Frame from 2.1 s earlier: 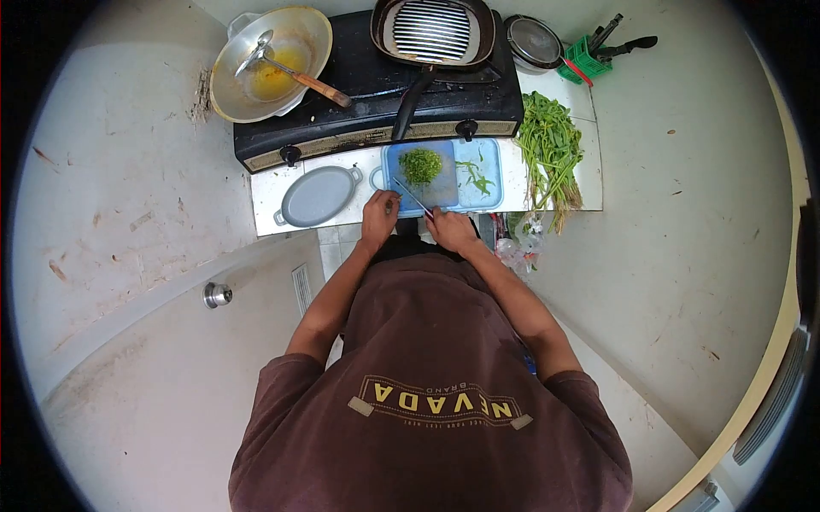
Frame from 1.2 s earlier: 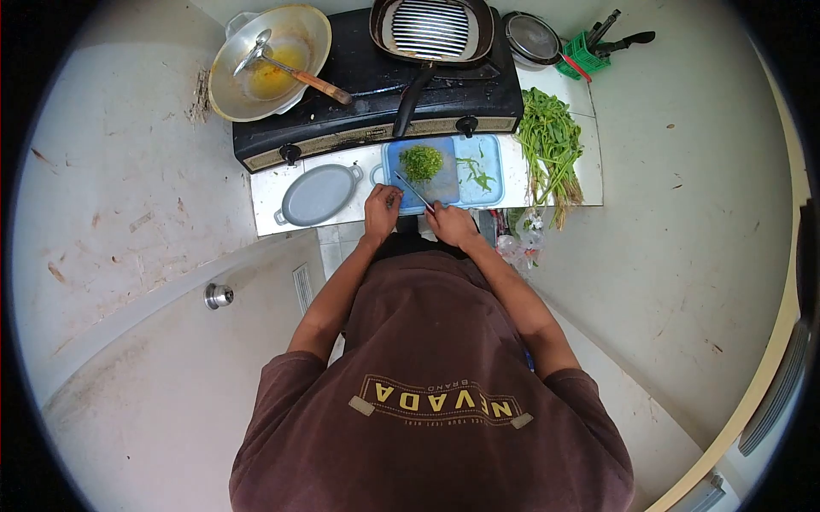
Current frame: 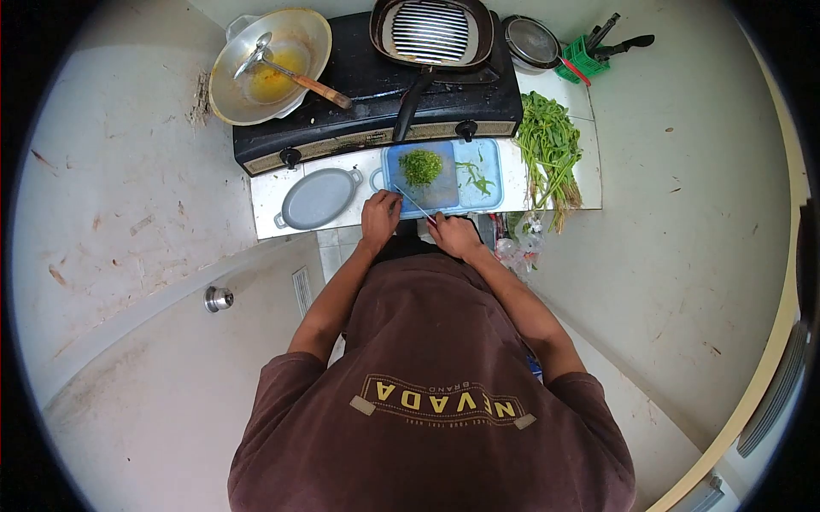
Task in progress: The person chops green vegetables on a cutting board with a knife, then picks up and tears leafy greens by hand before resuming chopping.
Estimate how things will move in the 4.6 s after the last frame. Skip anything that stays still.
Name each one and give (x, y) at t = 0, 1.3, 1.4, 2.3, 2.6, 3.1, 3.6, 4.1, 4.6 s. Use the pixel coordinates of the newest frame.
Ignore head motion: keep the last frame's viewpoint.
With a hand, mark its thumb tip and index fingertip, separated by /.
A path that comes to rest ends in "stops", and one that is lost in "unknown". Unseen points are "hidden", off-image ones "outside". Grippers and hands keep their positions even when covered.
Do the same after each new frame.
right hand: (429, 225)/(442, 223) (431, 230)/(443, 227) (432, 230)/(443, 227) (425, 216)/(434, 208) (441, 223)/(450, 214) (428, 224)/(438, 222) (436, 225)/(447, 223) (431, 225)/(442, 224) (429, 221)/(440, 219)

